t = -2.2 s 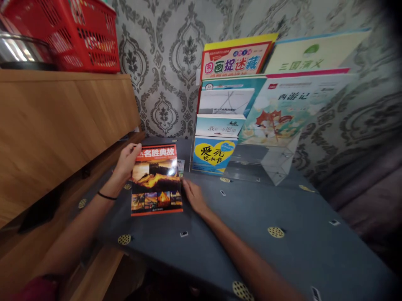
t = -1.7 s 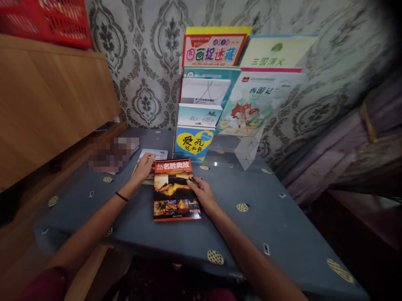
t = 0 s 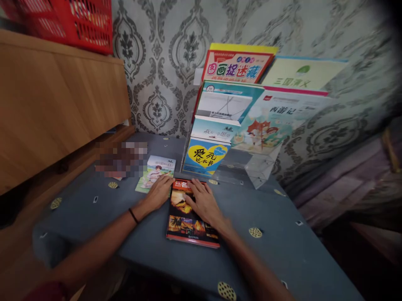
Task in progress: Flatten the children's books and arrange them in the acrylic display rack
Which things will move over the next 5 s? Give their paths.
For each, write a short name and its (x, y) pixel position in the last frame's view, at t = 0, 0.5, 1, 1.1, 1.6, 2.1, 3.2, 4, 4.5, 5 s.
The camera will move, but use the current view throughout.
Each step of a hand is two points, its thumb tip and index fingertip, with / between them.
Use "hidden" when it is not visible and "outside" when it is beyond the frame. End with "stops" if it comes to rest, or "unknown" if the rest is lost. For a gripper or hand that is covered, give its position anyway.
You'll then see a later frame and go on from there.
stack of red and black books: (192, 212) (192, 212) (192, 212) (192, 212) (193, 207) (192, 203) (192, 205) (211, 226) stops
green book with a boy playing guitar on the cover: (155, 175) (155, 175) (155, 175) (155, 175) (155, 175) (155, 175) (155, 175) (158, 174) (154, 165) (184, 206)
left hand: (167, 187)/(177, 181) (166, 185)/(176, 178) (169, 185)/(176, 179) (170, 185)/(176, 181) (176, 183)/(179, 176) (186, 190)/(182, 171) (183, 191)/(177, 174) (157, 178)/(147, 165) (146, 161)/(139, 164) (174, 202)/(169, 199)
right hand: (183, 194)/(185, 182) (199, 190)/(196, 182) (202, 190)/(197, 183) (202, 191)/(197, 183) (203, 191)/(198, 182) (208, 184)/(209, 176) (211, 183)/(204, 178) (193, 194)/(196, 183) (192, 194)/(196, 183) (207, 184)/(199, 182)

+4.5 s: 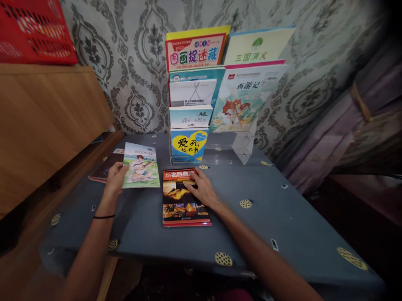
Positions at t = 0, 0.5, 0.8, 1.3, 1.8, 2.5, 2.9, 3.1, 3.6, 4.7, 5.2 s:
green book with a boy playing guitar on the cover: (141, 165) (174, 196) (178, 199) stops
left hand: (133, 162)/(127, 166) (164, 194)/(161, 193) (167, 199)/(164, 193) (167, 158)/(167, 150) (175, 156)/(173, 143) (175, 155)/(174, 142) (175, 155)/(174, 141) (175, 155)/(173, 141) (174, 156)/(172, 141) (162, 175)/(170, 170) (161, 176)/(170, 170)
right hand: (185, 184)/(187, 173) (195, 171)/(189, 171) (192, 178)/(189, 172) (204, 160)/(208, 151) (197, 155)/(201, 149) (197, 156)/(200, 150) (197, 156)/(205, 146) (197, 157)/(204, 146) (198, 157)/(203, 146) (169, 185)/(169, 175) (183, 186)/(184, 176)

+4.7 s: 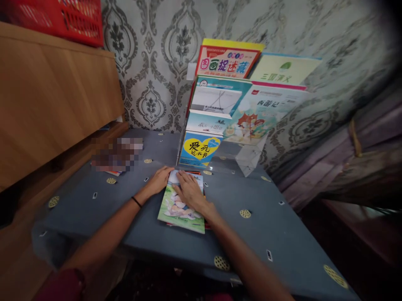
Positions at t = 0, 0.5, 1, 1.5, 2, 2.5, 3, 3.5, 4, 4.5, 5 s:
green book with a boy playing guitar on the cover: (183, 200) (184, 200) (185, 199) (184, 199) (185, 198) (185, 198) (185, 199) (192, 198) (222, 175) (199, 198) (194, 202)
left hand: (168, 174)/(176, 170) (167, 174)/(176, 170) (174, 181)/(175, 173) (174, 184)/(176, 173) (174, 184)/(175, 173) (174, 183)/(176, 173) (173, 185)/(172, 173) (178, 204)/(167, 198) (189, 183)/(190, 178) (177, 222)/(190, 218) (165, 191)/(162, 181)
right hand: (174, 185)/(174, 174) (189, 187)/(190, 178) (191, 188)/(190, 178) (176, 204)/(171, 193) (174, 239)/(159, 224) (194, 230)/(187, 207) (195, 188)/(192, 177) (197, 186)/(193, 176) (216, 180)/(208, 171) unknown

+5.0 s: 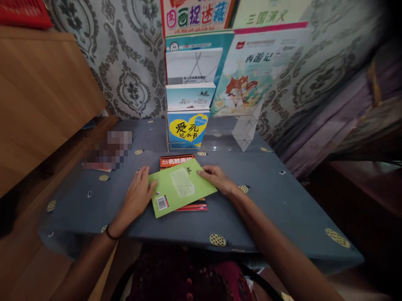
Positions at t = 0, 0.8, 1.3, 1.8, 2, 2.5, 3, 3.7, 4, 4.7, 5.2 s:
left hand: (155, 180)/(152, 170) (156, 174)/(150, 182) (164, 172)/(157, 177) (169, 179)/(171, 172) (169, 179)/(171, 173) (168, 179)/(171, 174) (169, 179)/(171, 172) (201, 178)/(205, 171) (209, 196)/(218, 189) (160, 180)/(159, 172) (151, 199)/(158, 188)
right hand: (195, 172)/(203, 177) (192, 164)/(199, 170) (188, 161)/(198, 165) (194, 162)/(195, 161) (178, 176)/(175, 169) (167, 188)/(166, 170) (184, 175)/(183, 164) (208, 151)/(197, 150) (208, 151)/(197, 150) (196, 166)/(191, 158) (196, 168)/(190, 160)

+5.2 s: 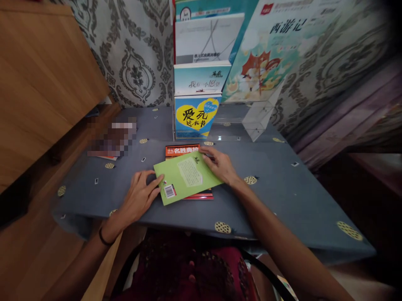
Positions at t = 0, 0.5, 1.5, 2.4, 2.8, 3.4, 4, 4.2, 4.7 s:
green book with a boy playing guitar on the cover: (187, 176) (187, 174) (191, 160) (283, 90) (309, 40) (284, 65) (266, 83) (260, 89) (257, 85)
left hand: (157, 187)/(164, 176) (186, 203)/(187, 186) (183, 174)/(184, 172) (248, 82)/(241, 100) (267, 45)/(266, 41) (249, 69)/(253, 55) (244, 88)/(243, 70) (241, 91)/(242, 76) (243, 94)/(246, 64)
right hand: (203, 157)/(196, 149) (202, 155)/(198, 149) (215, 152)/(208, 139) (294, 99)/(287, 91) (328, 48)/(321, 41) (292, 74)/(291, 67) (274, 90)/(277, 80) (272, 92)/(277, 85) (268, 96)/(272, 87)

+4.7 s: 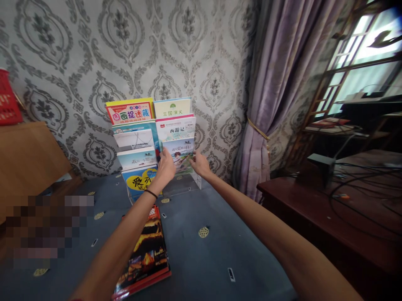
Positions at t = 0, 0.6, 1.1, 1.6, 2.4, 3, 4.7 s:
left hand: (169, 163)/(165, 147) (168, 163)/(168, 152) (168, 163)/(167, 153) (168, 163)/(167, 153) (170, 165)/(168, 157) (174, 165)/(171, 160) (175, 164)/(170, 156)

